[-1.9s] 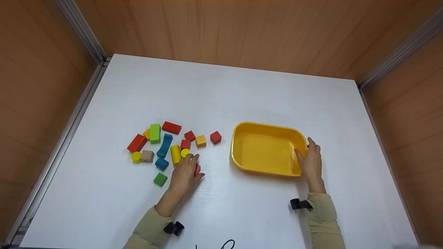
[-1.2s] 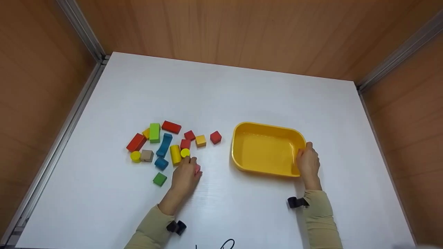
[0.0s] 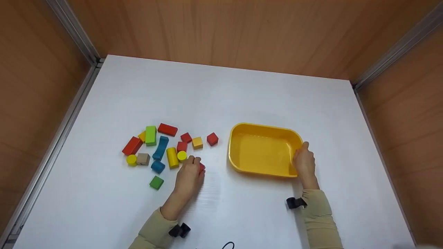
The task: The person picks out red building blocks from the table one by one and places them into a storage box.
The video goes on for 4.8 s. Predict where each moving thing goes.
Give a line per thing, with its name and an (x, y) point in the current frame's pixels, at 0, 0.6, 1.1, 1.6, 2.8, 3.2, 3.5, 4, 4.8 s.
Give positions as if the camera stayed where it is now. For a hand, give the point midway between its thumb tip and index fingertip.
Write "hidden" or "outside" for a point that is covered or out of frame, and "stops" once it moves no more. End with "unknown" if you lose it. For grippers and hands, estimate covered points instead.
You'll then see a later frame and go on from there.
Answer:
red cube block: (201, 168) (219, 160) (236, 152) hidden hidden hidden hidden hidden (240, 159)
left hand: (200, 167) (217, 159) (234, 152) (244, 152) (243, 157) (242, 157) (244, 157) (247, 153) (227, 138)

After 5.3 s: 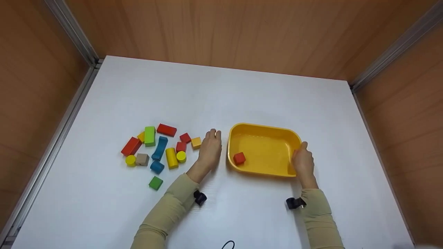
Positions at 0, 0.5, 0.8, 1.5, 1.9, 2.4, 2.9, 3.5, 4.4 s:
left hand: (216, 138) (211, 136) (210, 136) (210, 139) (212, 138) (218, 136) (231, 134) (241, 140) (240, 140)

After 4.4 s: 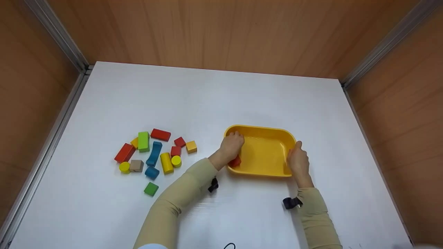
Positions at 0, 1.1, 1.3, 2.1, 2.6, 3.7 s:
left hand: (235, 142) (236, 145) (237, 142) (232, 137) (213, 135) (178, 149)

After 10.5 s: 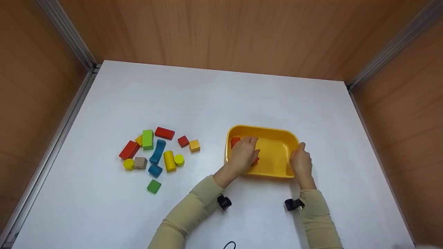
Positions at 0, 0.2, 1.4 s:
left hand: (255, 146) (251, 143) (187, 132)

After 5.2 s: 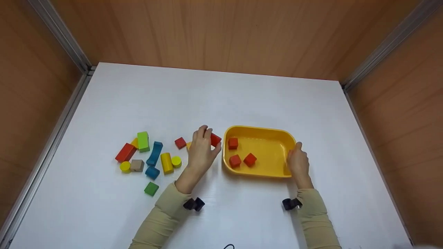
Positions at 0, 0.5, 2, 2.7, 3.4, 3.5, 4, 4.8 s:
long red rectangular block: (213, 138) (235, 141) hidden hidden hidden hidden hidden (251, 150)
left hand: (213, 138) (235, 140) (246, 142) (248, 146) (249, 148) (249, 149) (249, 149) (247, 141)

